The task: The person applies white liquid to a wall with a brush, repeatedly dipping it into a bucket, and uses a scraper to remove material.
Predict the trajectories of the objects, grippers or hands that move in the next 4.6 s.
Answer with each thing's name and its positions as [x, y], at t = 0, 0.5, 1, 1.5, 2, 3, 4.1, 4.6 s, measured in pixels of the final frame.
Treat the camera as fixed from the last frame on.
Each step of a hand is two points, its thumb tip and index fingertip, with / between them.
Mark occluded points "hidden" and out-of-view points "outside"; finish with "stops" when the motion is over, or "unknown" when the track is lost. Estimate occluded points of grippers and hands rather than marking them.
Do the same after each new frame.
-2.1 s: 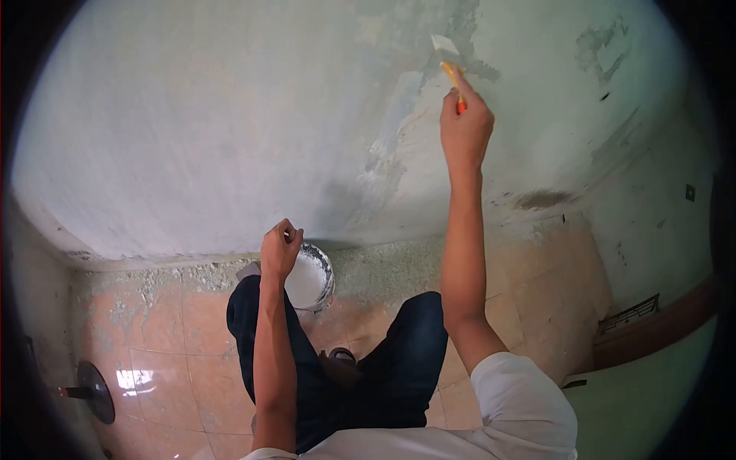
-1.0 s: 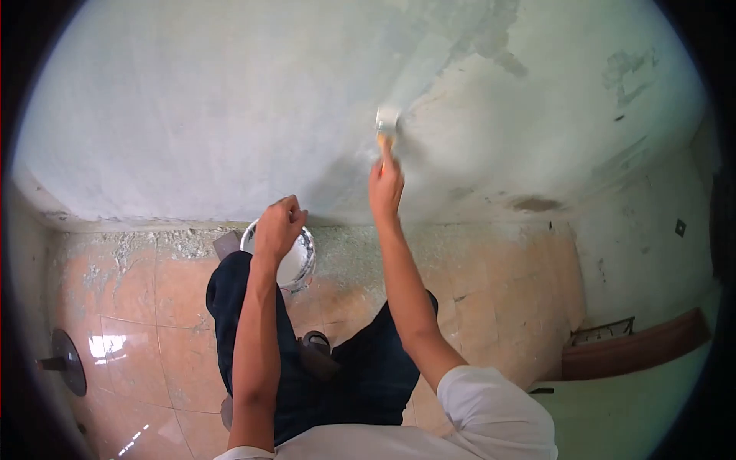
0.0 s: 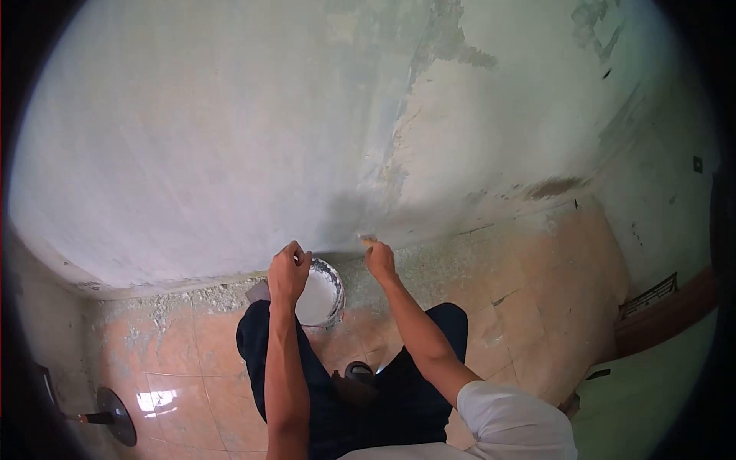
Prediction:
paintbrush with yellow-orange handle: [368, 242] [379, 184] [363, 215] [372, 192] [367, 216] [368, 225] [381, 207] [376, 191]
left hand: [310, 254]/[298, 260] [310, 253]/[298, 260] [322, 250]/[310, 256] [330, 257]/[318, 263] [322, 249]/[310, 256] [329, 249]/[320, 256] [325, 245]/[314, 252] [325, 249]/[313, 257]
right hand: [369, 242]/[368, 229] [378, 205]/[383, 183] [368, 216]/[368, 208] [371, 210]/[374, 190] [368, 228]/[370, 215] [366, 238]/[370, 225] [385, 222]/[387, 207] [374, 208]/[378, 189]

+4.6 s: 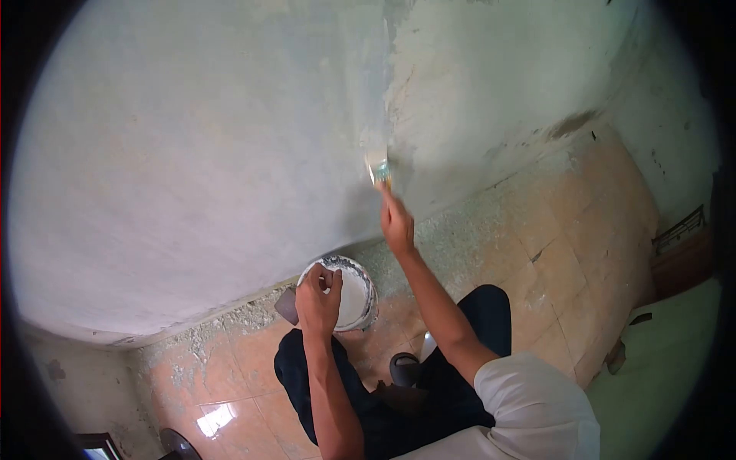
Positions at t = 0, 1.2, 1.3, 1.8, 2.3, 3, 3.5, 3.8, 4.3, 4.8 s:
paintbrush with yellow-orange handle: [383, 182] [384, 156] [381, 180] hidden [375, 108] [364, 130] [345, 296] [337, 293] [335, 289] [355, 314]
left hand: [337, 272]/[325, 283] [325, 291]/[312, 297] [324, 295]/[312, 301] [320, 295]/[308, 301] [306, 303]/[295, 309] [294, 317]/[283, 325] [225, 352]/[222, 363] [214, 356]/[214, 366] [211, 345]/[210, 354] [237, 348]/[236, 358]
right hand: [385, 201]/[384, 180] [389, 182]/[383, 155] [390, 184]/[385, 169] unknown

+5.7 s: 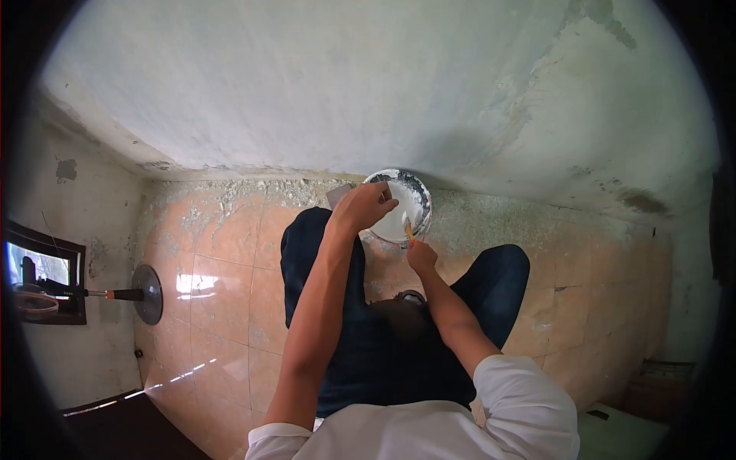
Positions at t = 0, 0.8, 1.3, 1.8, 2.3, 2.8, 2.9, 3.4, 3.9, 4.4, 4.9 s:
paintbrush with yellow-orange handle: [408, 230] [399, 230] [398, 231] [398, 226] [398, 227] [398, 227] [400, 220] [401, 217] [408, 221] [450, 212] hidden
right hand: [409, 242]/[414, 248] [401, 238]/[406, 244] [399, 243]/[404, 248] [399, 238]/[405, 244] [401, 235]/[406, 242] [402, 235]/[407, 241] [404, 232]/[408, 238] [405, 234]/[409, 241] [415, 230]/[415, 230] [463, 220]/[456, 218] unknown

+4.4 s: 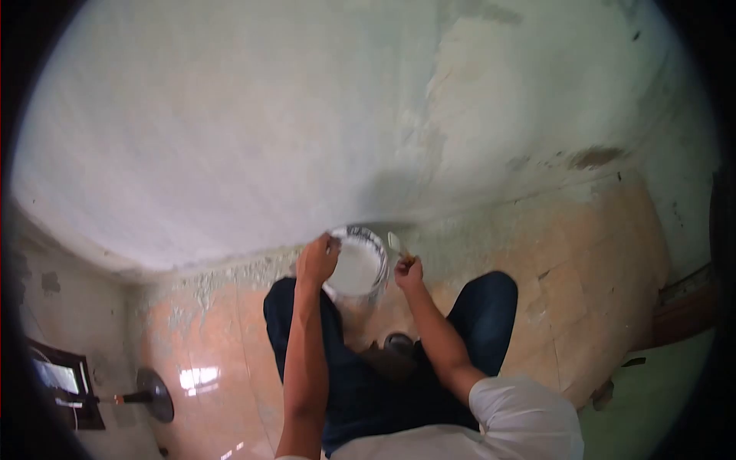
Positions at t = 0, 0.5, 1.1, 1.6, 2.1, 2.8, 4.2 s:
paintbrush with yellow-orange handle: [401, 252] outside hidden hidden hidden outside hidden
left hand: [337, 244]/[334, 244] [339, 243]/[337, 244] [343, 232]/[346, 229] [345, 234]/[345, 229] [342, 238]/[339, 237] [327, 235]/[328, 236] [300, 244]/[303, 242]
right hand: [416, 255]/[408, 255] outside unknown

